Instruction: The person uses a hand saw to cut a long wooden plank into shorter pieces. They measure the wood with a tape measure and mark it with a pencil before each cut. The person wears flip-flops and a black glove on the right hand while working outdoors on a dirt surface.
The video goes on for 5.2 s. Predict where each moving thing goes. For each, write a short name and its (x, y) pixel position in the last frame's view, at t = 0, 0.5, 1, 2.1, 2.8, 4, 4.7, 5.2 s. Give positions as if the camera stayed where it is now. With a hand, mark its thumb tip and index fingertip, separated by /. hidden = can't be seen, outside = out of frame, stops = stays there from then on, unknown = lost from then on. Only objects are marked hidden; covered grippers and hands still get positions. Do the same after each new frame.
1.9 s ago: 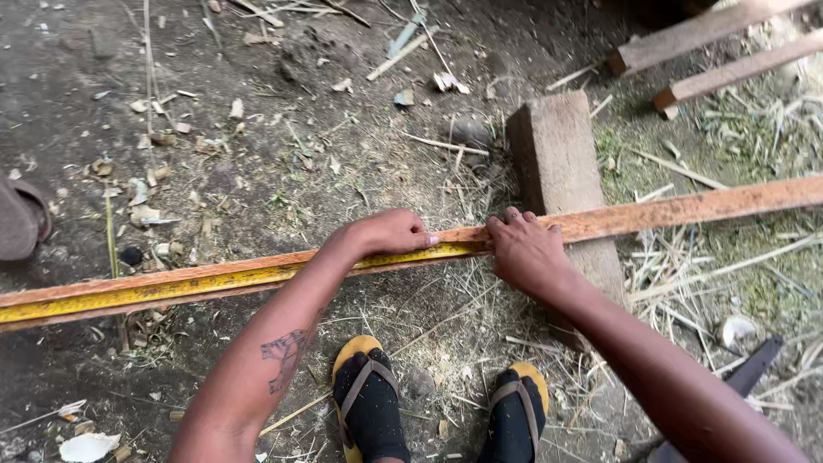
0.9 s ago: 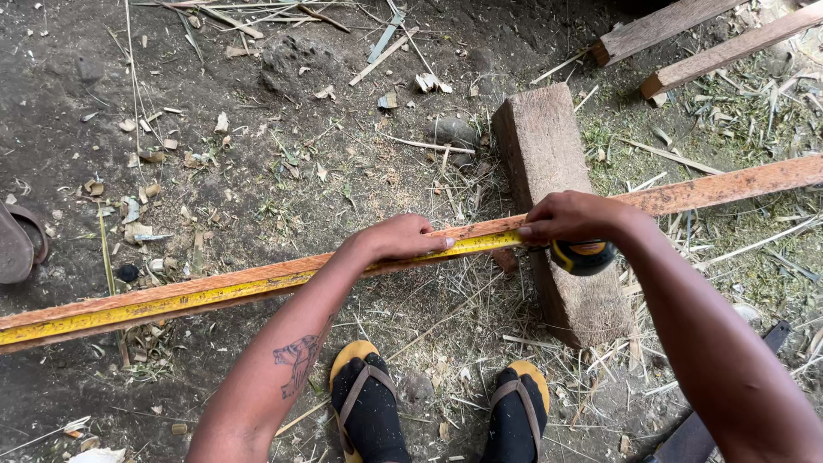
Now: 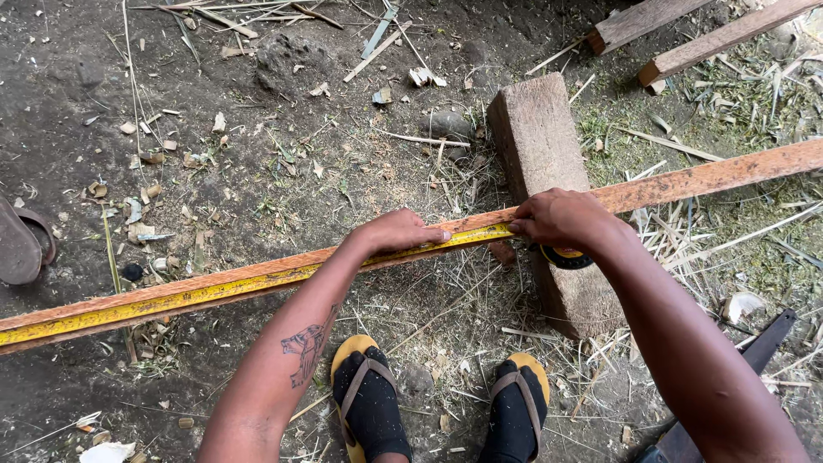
long reddish wooden plank: (463, 228) (462, 226) (461, 228) (498, 218) (487, 216) (465, 225) (472, 220) (478, 220)
black and yellow tape measure: (570, 250) (572, 249) (571, 251) (602, 396) (641, 330) stops
hand saw: (752, 363) (752, 363) (752, 363) (752, 363) (752, 363) (493, 271) (459, 317) (468, 345)
left hand: (448, 238)/(411, 247) (448, 234)/(412, 245) (450, 235)/(412, 245) (442, 228)/(415, 221) (443, 224)/(415, 233) (438, 228)/(414, 228) (441, 226)/(408, 241) (440, 220)/(399, 243)
right hand: (513, 227)/(516, 222) (513, 226)/(516, 223) (513, 226)/(515, 223) (543, 354)/(548, 361) (638, 414)/(672, 432) (499, 325)/(512, 309) (453, 365)/(466, 366) (468, 413)/(473, 401)

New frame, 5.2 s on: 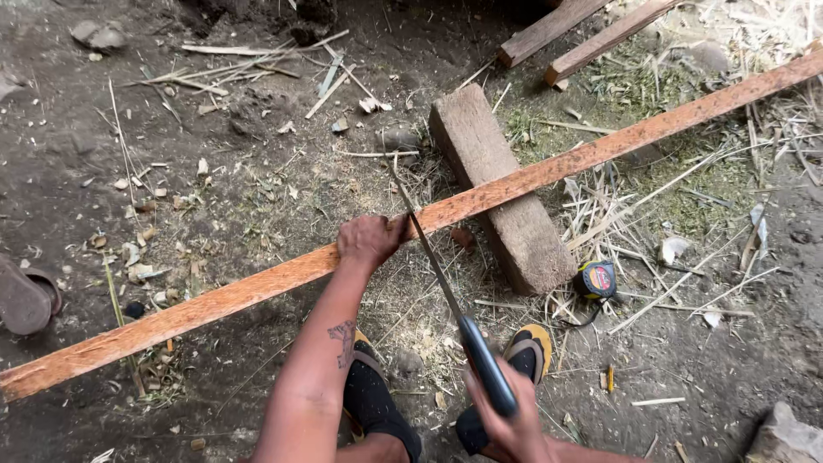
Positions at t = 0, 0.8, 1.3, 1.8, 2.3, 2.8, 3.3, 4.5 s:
hand saw: (453, 302) (479, 330) (480, 346) (479, 333) (414, 195) (478, 340) (473, 327) (487, 343)
left hand: (411, 219)/(379, 245) (411, 216)/(386, 244) (414, 220)/(385, 244) (420, 215)/(389, 240) (414, 250)/(392, 225) (394, 248)/(393, 241) (390, 248)/(389, 246) (390, 249)/(388, 247)
right hand: (469, 374)/(471, 363) (487, 379)/(492, 354) (501, 412)/(505, 384) (509, 386)/(498, 368) (434, 277)/(437, 274) (477, 360)/(483, 349) (489, 386)/(495, 362) (488, 370)/(495, 366)

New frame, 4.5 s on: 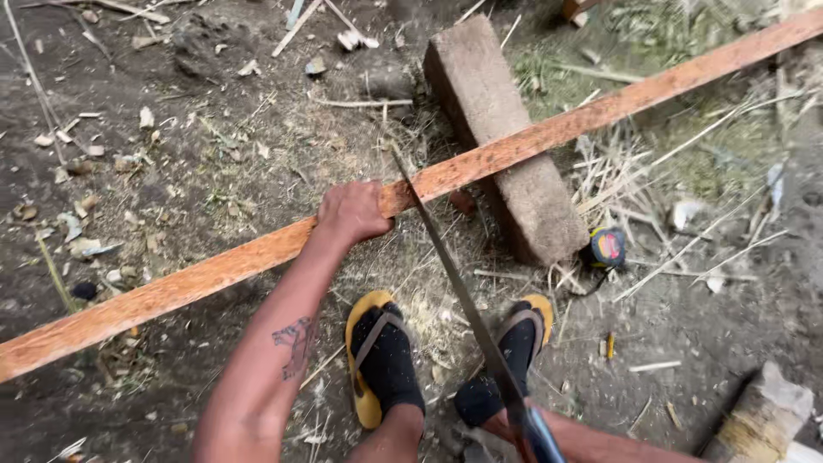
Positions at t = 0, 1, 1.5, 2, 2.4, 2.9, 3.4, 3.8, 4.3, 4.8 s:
long reddish wooden plank: (435, 181) (430, 171) (446, 179) (432, 164) (431, 177) (428, 174) (435, 176) stops
hand saw: (478, 328) (459, 283) (438, 219) (399, 152) (436, 237) (466, 305) (474, 320) (415, 205) (397, 177) (411, 195)
left hand: (368, 219)/(365, 216) (367, 213)/(363, 207) (381, 212)/(377, 201) (371, 212)/(368, 208) stops
right hand: (477, 351)/(484, 346) (475, 347)/(477, 325) (455, 305)/(462, 286) (420, 257)/(426, 250) (435, 289)/(445, 279) (481, 363)/(482, 340) (490, 384)/(492, 361) (440, 298)/(445, 287) (423, 271)/(425, 261) (438, 299)/(444, 288)

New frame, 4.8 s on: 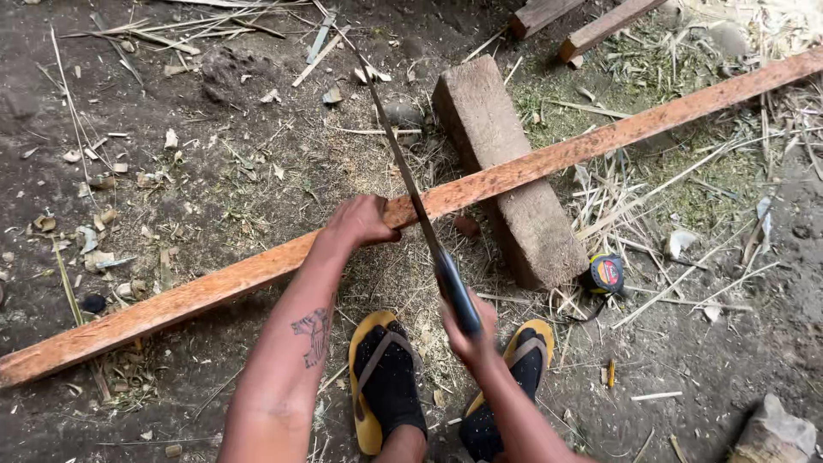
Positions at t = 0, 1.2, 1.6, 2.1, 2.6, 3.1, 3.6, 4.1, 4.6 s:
long reddish wooden plank: (440, 201) (574, 157) (664, 119) (551, 180) (513, 186) (384, 225) (364, 237) (352, 232) (386, 220)
black and yellow tape measure: (604, 274) (604, 274) (609, 272) (619, 274) (447, 299) (363, 330) (386, 266) (369, 239) (409, 222)
hand saw: (420, 212) (425, 235) stops
left hand: (392, 236)/(374, 226) (265, 164)/(262, 153) (476, 210)/(469, 176) (323, 276)/(316, 240) (399, 236)/(406, 220) (310, 279)/(295, 252) (147, 313)/(152, 312) outside (200, 268)/(202, 257)
right hand: (443, 311)/(449, 302) (446, 312)/(448, 292) (582, 286)/(618, 259) (599, 277)/(633, 262) (490, 274)/(459, 253) (392, 305)/(385, 288) (391, 260)/(407, 240) (387, 231)/(395, 209) (417, 222)/(424, 207)

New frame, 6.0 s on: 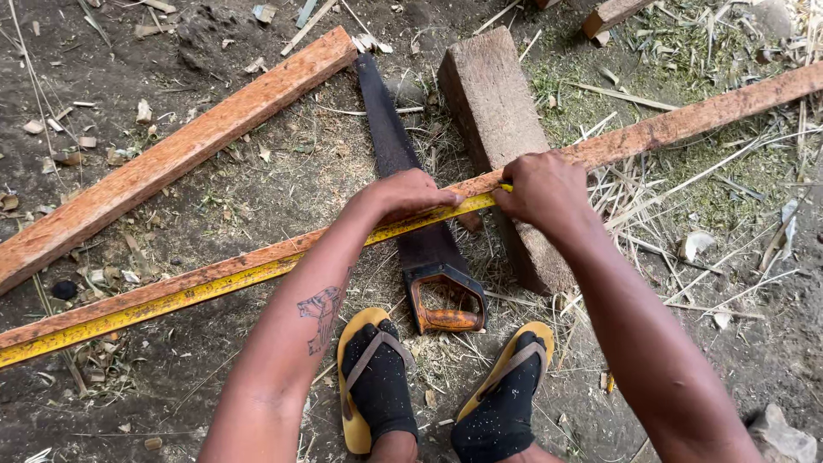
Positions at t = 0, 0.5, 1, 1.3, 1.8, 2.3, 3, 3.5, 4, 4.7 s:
long reddish wooden plank: (476, 188) (480, 186) (472, 192) (481, 188) (487, 181) (462, 194) (473, 163) (453, 180) (459, 182) (479, 176)
black and yellow tape measure: (512, 188) (509, 184) (510, 247) (506, 290) (629, 298) (629, 317) stops
hand saw: (419, 225) (419, 225) (419, 225) (419, 225) (419, 225) (428, 233) (711, 344) (444, 207) (442, 220) (484, 317)
left hand: (459, 200)/(423, 214) (464, 200)/(433, 213) (466, 199)/(434, 211) (467, 199)/(435, 204) (465, 197)/(430, 207) (440, 206)/(408, 217) (407, 182)/(378, 206) (416, 185)/(388, 212) (423, 186)/(389, 212) (423, 179)/(385, 206)
right hand: (500, 194)/(510, 189) (500, 191)/(511, 190) (494, 253)/(502, 238) (473, 299)/(499, 278) (604, 278)/(624, 290) (447, 343)/(442, 312) (658, 428)/(653, 420) (459, 301)/(462, 303) (451, 309)/(457, 316) (483, 395)/(493, 392)

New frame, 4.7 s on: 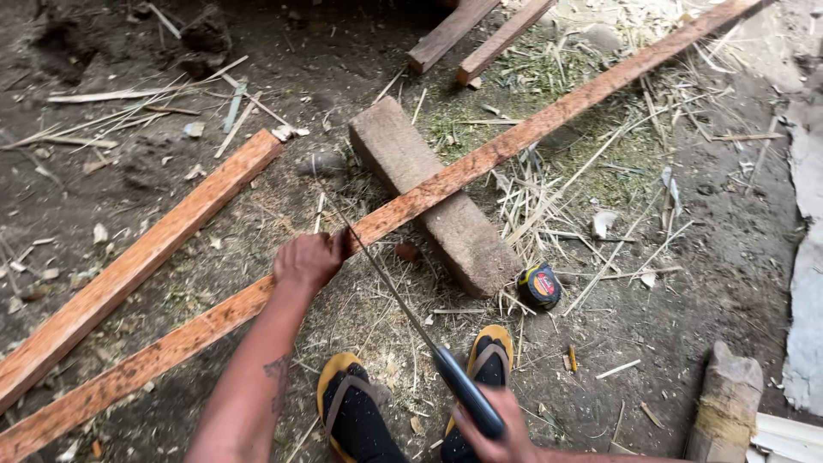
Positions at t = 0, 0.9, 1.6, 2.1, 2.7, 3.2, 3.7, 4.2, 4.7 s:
long reddish wooden plank: (392, 216) (382, 219) (376, 221) (385, 227) (382, 229) (381, 210) (393, 224) (388, 218) (391, 225)
hand saw: (418, 328) (369, 251) (420, 337) (380, 276) (394, 300) (353, 220) (336, 203) (353, 228) (347, 217)
left hand: (346, 232)/(320, 265) (345, 235)/(321, 266) (342, 235)/(322, 266) (343, 235)/(322, 269) (339, 234)/(320, 266) (346, 235)/(324, 274) (345, 235)/(328, 271) (345, 234)/(323, 267) (330, 255)/(324, 249)
right hand: (443, 401)/(452, 396) (413, 343)/(419, 340) (450, 394)/(455, 385) (410, 356)/(416, 348) (433, 385)/(438, 373) (395, 316)/(400, 314) (366, 279)/(372, 279) (390, 311)/(396, 316) (385, 321)/(392, 324)

